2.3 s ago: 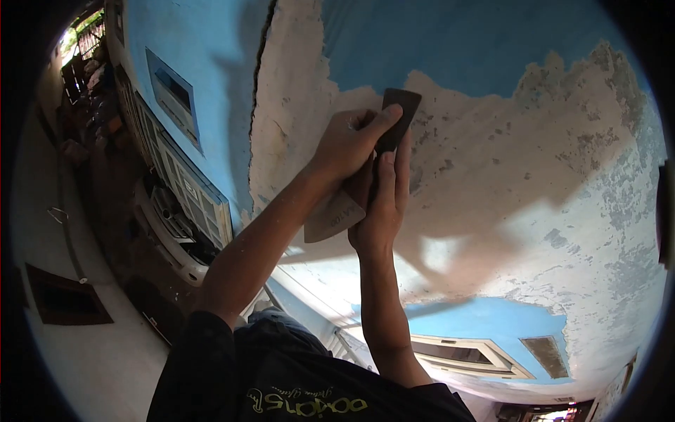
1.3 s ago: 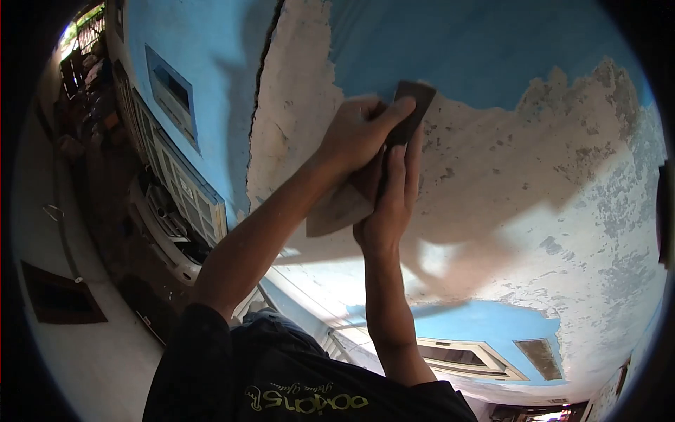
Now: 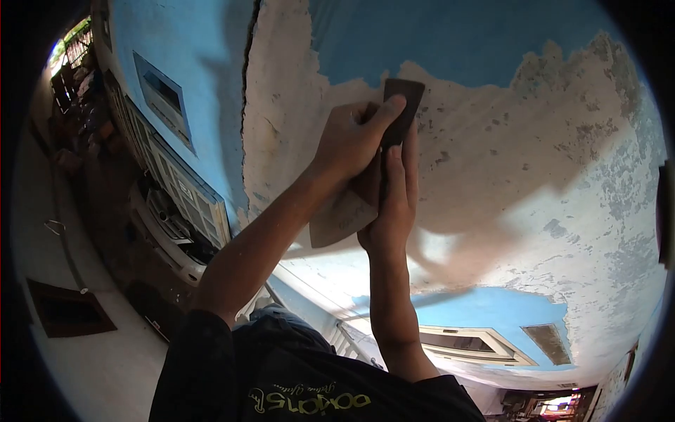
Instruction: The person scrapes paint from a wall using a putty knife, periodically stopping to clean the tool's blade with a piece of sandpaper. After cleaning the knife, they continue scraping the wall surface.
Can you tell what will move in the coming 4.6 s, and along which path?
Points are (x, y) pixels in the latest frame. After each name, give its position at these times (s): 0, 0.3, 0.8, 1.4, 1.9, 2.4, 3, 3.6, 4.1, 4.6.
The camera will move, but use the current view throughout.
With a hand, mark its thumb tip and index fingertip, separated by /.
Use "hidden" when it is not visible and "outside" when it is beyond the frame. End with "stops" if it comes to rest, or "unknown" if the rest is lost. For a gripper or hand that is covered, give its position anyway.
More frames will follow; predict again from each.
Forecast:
metal putty knife: (392, 142) (391, 152) (391, 152) (391, 147) (389, 143) (386, 140) (388, 141) (396, 130) stops
reddish-brown sandpaper sheet: (349, 206) (349, 210) (348, 210) (346, 205) (345, 204) (340, 199) (344, 201) (347, 191) (344, 179) (346, 180)
left hand: (402, 103)/(393, 140) (404, 108)/(393, 136) (405, 107)/(394, 135) (400, 105)/(394, 135) (398, 104)/(392, 131) (400, 97)/(389, 125) (404, 94)/(395, 122) (409, 83)/(397, 112) (415, 81)/(400, 112) (417, 75)/(402, 104)
right hand: (400, 154)/(403, 125) (398, 156)/(402, 125) (397, 155)/(402, 127) (398, 156)/(402, 128) (396, 152)/(399, 124) (393, 147)/(398, 120) (396, 145)/(401, 116) (402, 138)/(405, 110) (402, 135)/(405, 109) (404, 129)/(408, 103)

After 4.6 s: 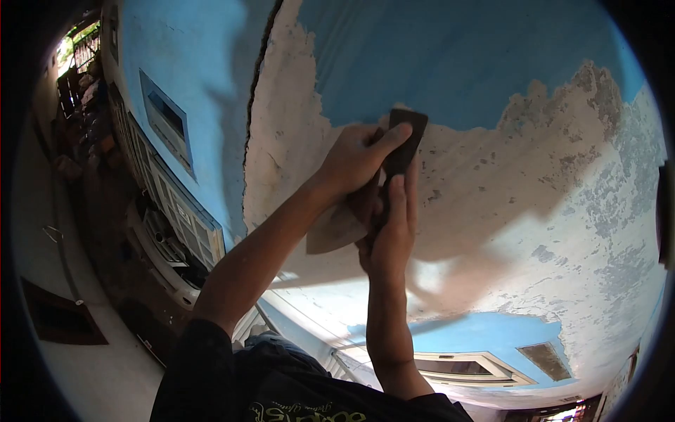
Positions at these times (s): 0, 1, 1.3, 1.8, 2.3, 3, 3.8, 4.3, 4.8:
metal putty knife: (394, 171) (254, 319) (251, 322) (248, 325) (240, 342) (240, 337) (237, 349) (238, 336) (243, 327)
reddish-brown sandpaper sheet: (346, 218) (225, 299) (220, 312) (220, 320) (215, 338) (215, 336) (215, 331) (213, 328) (211, 325)
left hand: (412, 122)/(398, 147) (204, 276)/(210, 269) (195, 299)/(204, 295) (187, 304)/(201, 292) (197, 323)/(205, 319) (199, 326)/(207, 318) (198, 326)/(207, 318) (203, 323)/(207, 314) (193, 320)/(199, 311)
right hand: (399, 173)/(403, 146) (262, 338)/(252, 319) (259, 332)/(252, 312) (254, 338)/(243, 320) (249, 350)/(235, 333) (251, 349)/(238, 331) (250, 357)/(236, 339) (249, 347)/(236, 329) (254, 339)/(243, 329)

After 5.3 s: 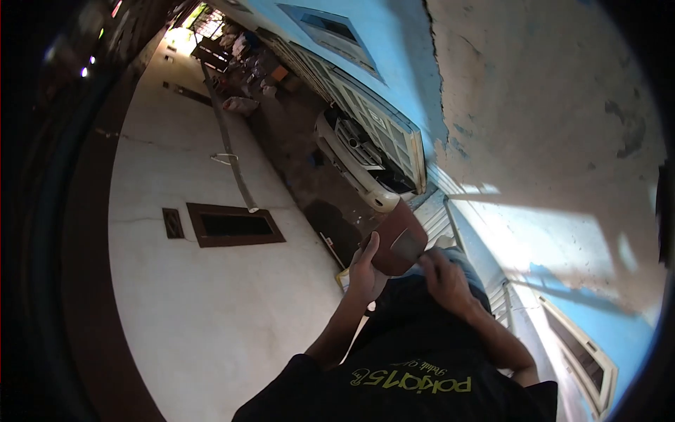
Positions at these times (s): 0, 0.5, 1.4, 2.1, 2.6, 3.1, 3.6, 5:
metal putty knife: (422, 256) (429, 248) (416, 250) (426, 244) (491, 223) (543, 183) (595, 98) (601, 84)
reddish-brown sandpaper sheet: (395, 238) (397, 236) (396, 228) (403, 229) (374, 203) (442, 206) (531, 148) (555, 127)
left hand: (373, 234)/(387, 224) (371, 229)/(390, 218) (375, 222)/(393, 212) (387, 223)/(397, 213) (377, 197)/(368, 178) (443, 156)/(451, 165) (580, 56)/(580, 77) unknown
right hand: (425, 261)/(427, 255) (437, 246)/(436, 251) (422, 272)/(422, 238) (428, 260)/(429, 230) (500, 221)/(486, 200) (557, 183)/(539, 157) (608, 101)/(585, 80) (613, 82)/(590, 89)

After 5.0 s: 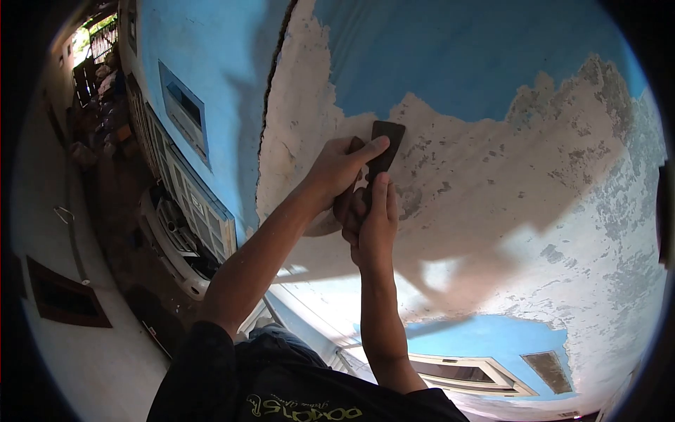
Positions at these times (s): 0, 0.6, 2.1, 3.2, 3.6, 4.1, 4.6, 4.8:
metal putty knife: (376, 176) (373, 179) (373, 174) (367, 168) (369, 167) (369, 173) (373, 169) (377, 154)
reddish-brown sandpaper sheet: (335, 210) (335, 210) (334, 209) (329, 202) (331, 201) (329, 206) (335, 203) (339, 192)
left hand: (386, 137)/(366, 161) (385, 136)/(369, 165) (382, 129)/(368, 158) (380, 123)/(367, 151) (379, 119)/(366, 149) (377, 126)/(364, 153) (380, 128)/(378, 152) (384, 112)/(382, 137)
right hand: (385, 173)/(366, 181) (384, 183)/(369, 185) (380, 175)/(367, 187) (374, 170)/(365, 178) (371, 167)/(362, 175) (374, 178)/(375, 157) (377, 177)/(384, 153) (380, 163)/(387, 140)

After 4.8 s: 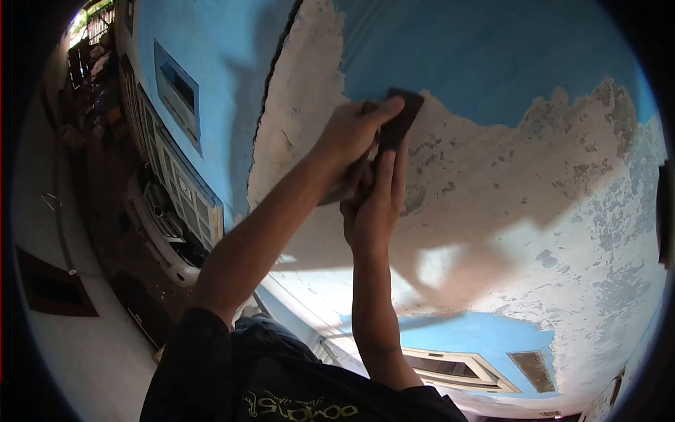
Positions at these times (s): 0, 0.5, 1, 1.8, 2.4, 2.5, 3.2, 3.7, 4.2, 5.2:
metal putty knife: (386, 149) (381, 170) (382, 166) (385, 168) (388, 156) (387, 154) (392, 152) (399, 151) (401, 149) (375, 165)
reddish-brown sandpaper sheet: (344, 186) (335, 209) (338, 206) (340, 205) (341, 194) (340, 194) (343, 191) (347, 189) (349, 187) (332, 201)
left hand: (398, 106)/(390, 132) (391, 131)/(384, 148) (400, 125)/(385, 147) (401, 121)/(387, 145) (399, 118)/(387, 139) (402, 117)/(391, 140) (410, 109)/(399, 133) (416, 110)/(399, 137) (421, 105)/(404, 131) (390, 121)/(380, 145)
right hand: (391, 159)/(396, 135) (384, 173)/(391, 150) (387, 168)/(394, 146) (387, 167)/(398, 145) (389, 165)/(397, 142) (391, 165)/(400, 142) (399, 159)/(407, 138) (406, 159)/(411, 138) unknown

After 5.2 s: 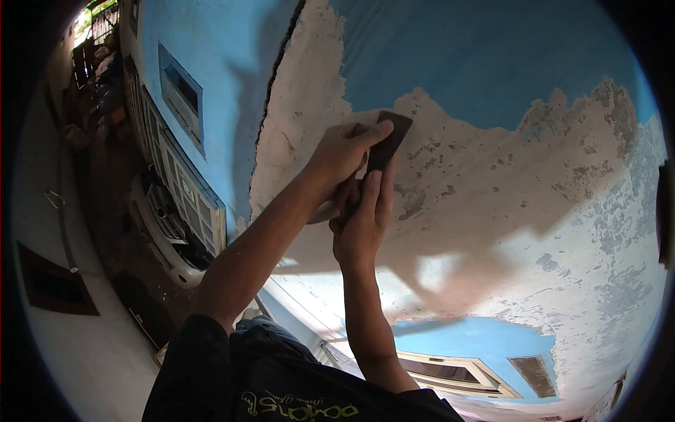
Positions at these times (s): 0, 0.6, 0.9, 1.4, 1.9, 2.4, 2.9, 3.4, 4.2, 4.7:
metal putty knife: (374, 169) (377, 164) (380, 162) (386, 157) (395, 153) (402, 146) (359, 189) (364, 170) (372, 166) (376, 164)
reddish-brown sandpaper sheet: (332, 204) (333, 199) (336, 196) (340, 191) (346, 187) (352, 184) (318, 227) (322, 209) (329, 206) (332, 205)
left hand: (389, 125)/(379, 149) (400, 117)/(388, 143) (397, 114)/(386, 138) (401, 108)/(392, 131) (413, 105)/(395, 128) (420, 101)/(404, 121) (368, 155)/(365, 169) (372, 130)/(366, 147) (378, 121)/(377, 139) (384, 121)/(379, 138)
right hand: (376, 175)/(386, 152) (381, 169)/(389, 145) (379, 167)/(392, 141) (390, 162)/(398, 138) (395, 157)/(404, 134) (404, 151)/(410, 128) (363, 194)/(369, 171) (366, 173)/(375, 150) (374, 164)/(386, 142) (380, 166)/(388, 143)

